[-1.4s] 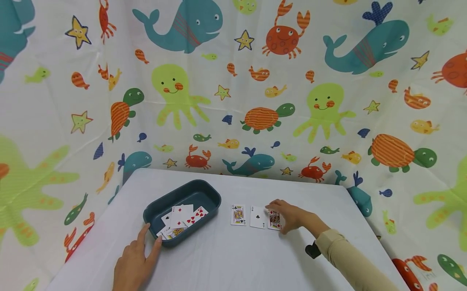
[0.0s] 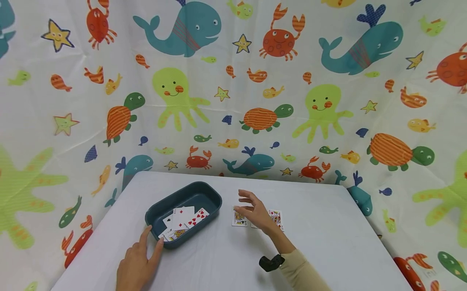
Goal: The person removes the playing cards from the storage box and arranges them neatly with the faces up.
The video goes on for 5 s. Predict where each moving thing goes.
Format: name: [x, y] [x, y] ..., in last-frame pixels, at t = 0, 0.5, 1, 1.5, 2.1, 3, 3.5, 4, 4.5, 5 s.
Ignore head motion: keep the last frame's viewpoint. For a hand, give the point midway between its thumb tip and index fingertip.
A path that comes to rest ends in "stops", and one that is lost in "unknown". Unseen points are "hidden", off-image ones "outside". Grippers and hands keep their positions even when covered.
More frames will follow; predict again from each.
two of diamonds card: [185, 217] [185, 217] [185, 217] [185, 217] [185, 217] [178, 216] [177, 215] [177, 209] [182, 201] [198, 201]
right hand: [233, 200] [205, 200] [177, 204] [169, 211] [167, 217] [169, 220] [168, 219] [167, 210] [174, 202] [191, 202]

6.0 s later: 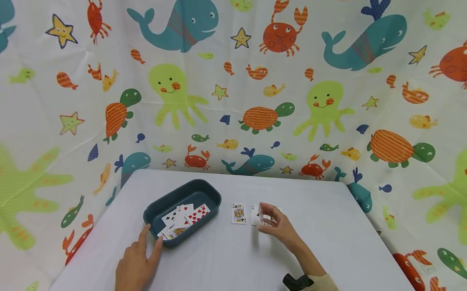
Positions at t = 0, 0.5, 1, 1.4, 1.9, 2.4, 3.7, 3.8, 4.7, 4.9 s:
two of diamonds card: [260, 215] [286, 218] [293, 218] stops
right hand: [255, 216] [279, 219] [284, 219] [284, 219] [284, 218] [280, 216] [247, 201] [242, 200] [194, 202] [186, 206]

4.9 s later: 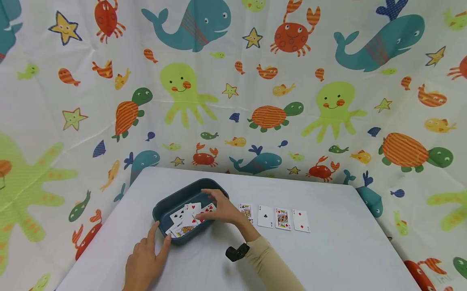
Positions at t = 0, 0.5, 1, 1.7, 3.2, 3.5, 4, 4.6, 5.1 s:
ten of hearts card: [207, 211] [207, 211] [200, 211] [200, 211] [195, 210] [196, 206] [213, 207] [235, 228] [244, 248]
right hand: [194, 204] [190, 211] [192, 214] [192, 216] [185, 212] [187, 207] [204, 206] [227, 230] [236, 253]

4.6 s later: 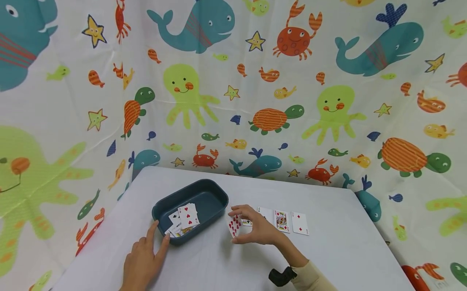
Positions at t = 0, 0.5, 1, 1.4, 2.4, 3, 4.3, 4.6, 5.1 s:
ten of hearts card: [235, 226] [243, 246] [246, 251] [246, 251] [256, 243] stops
right hand: [226, 228] [235, 252] [236, 257] [236, 256] [227, 210] [208, 198] [176, 212] [176, 217] [177, 223]

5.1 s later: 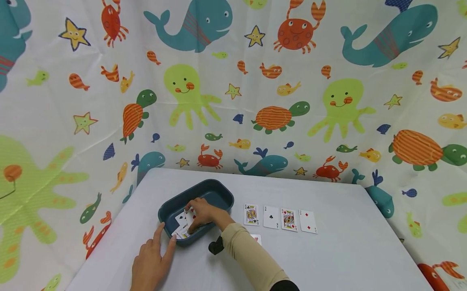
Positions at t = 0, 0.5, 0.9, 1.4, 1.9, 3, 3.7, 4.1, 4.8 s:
three of hearts card: [191, 216] [191, 216] [189, 216] [189, 212] [192, 205] [241, 224] [271, 241] [274, 249] [276, 250]
right hand: [182, 222] [182, 223] [182, 222] [182, 214] [185, 207] [234, 214] [265, 243] [267, 252] [264, 247]

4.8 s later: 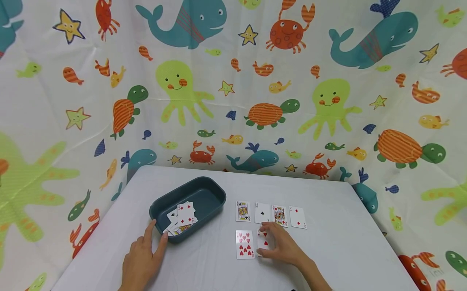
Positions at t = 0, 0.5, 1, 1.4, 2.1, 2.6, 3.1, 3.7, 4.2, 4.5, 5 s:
right hand: [255, 242] [242, 220] [214, 213] [195, 208] [175, 208] [173, 210] [173, 212] [173, 218] [173, 218] [173, 214] [179, 206]

